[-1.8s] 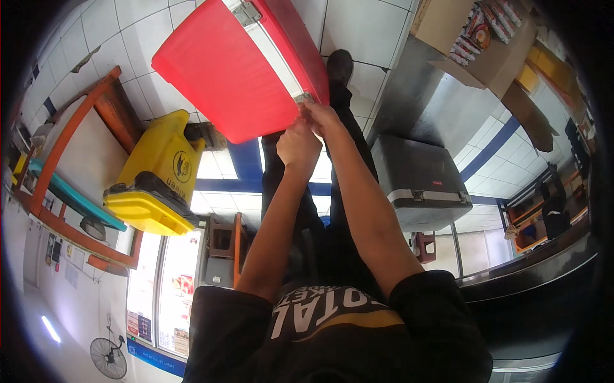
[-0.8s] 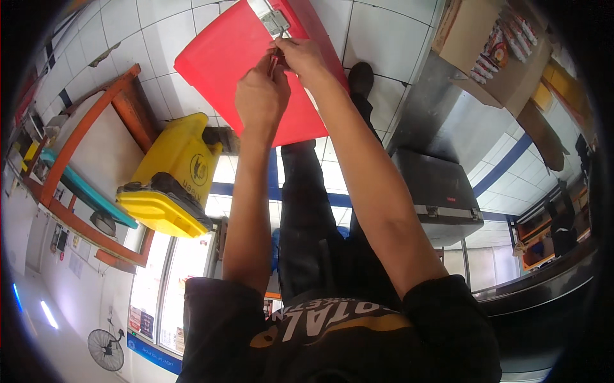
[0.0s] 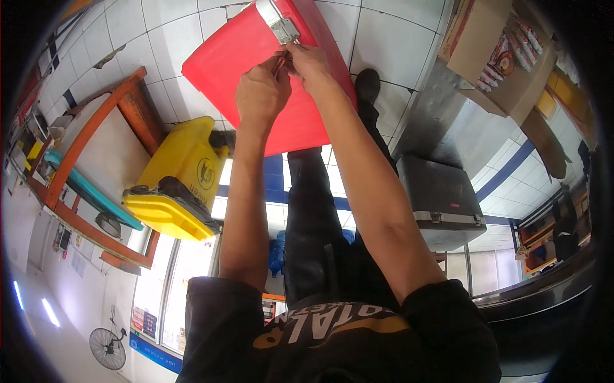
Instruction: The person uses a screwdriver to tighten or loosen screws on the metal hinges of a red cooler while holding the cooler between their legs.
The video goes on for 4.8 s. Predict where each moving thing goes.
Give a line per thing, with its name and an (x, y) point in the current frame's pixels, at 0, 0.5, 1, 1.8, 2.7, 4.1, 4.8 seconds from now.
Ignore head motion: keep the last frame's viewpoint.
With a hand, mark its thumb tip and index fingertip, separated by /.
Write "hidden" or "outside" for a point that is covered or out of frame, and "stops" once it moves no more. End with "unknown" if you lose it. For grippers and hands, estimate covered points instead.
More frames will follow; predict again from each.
red cooler with white band and metal hinges: (269, 75) (269, 75) (269, 75) (269, 75) (269, 75) (293, 68) (283, 74)
screwdriver: (279, 63) (279, 55) (267, 52) hidden hidden (196, 75) (236, 56)
left hand: (282, 68)/(281, 58) (283, 57)/(282, 50) (273, 39)/(271, 57) (290, 55)/(284, 50) (274, 65)/(274, 53) (199, 69)/(206, 73) (237, 63)/(236, 66)
right hand: (287, 42)/(278, 47) (287, 41)/(282, 45) (287, 36)/(279, 42) (290, 40)/(284, 41) (277, 39)/(276, 41) outside (291, 24)/(321, 4)

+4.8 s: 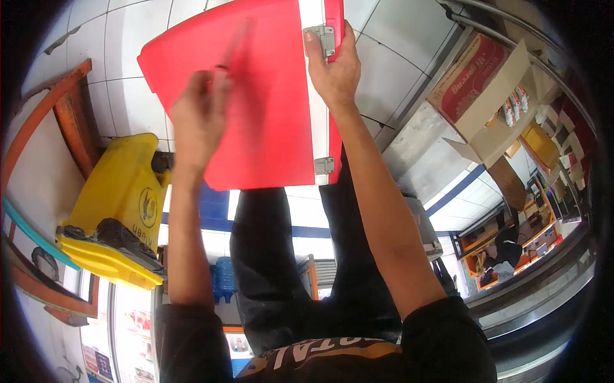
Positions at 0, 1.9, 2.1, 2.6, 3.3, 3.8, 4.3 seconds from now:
red cooler with white band and metal hinges: (251, 94) (251, 89) (252, 89) (261, 88) (265, 87) (261, 87) (247, 100)
screwdriver: (224, 65) (290, 52) (299, 43) (318, 33) (294, 34) (266, 64) (254, 222)
left hand: (225, 77)/(218, 80) (280, 70)/(278, 60) (287, 65)/(282, 53) (295, 58)/(283, 53) (285, 47)/(265, 57) (276, 57)/(264, 78) (259, 219)/(258, 232)
right hand: (307, 38)/(345, 23) (306, 40)/(342, 20) (304, 40)/(343, 19) (301, 40)/(340, 23) (293, 41)/(332, 24) (319, 80)/(344, 67) (325, 169)/(329, 169)

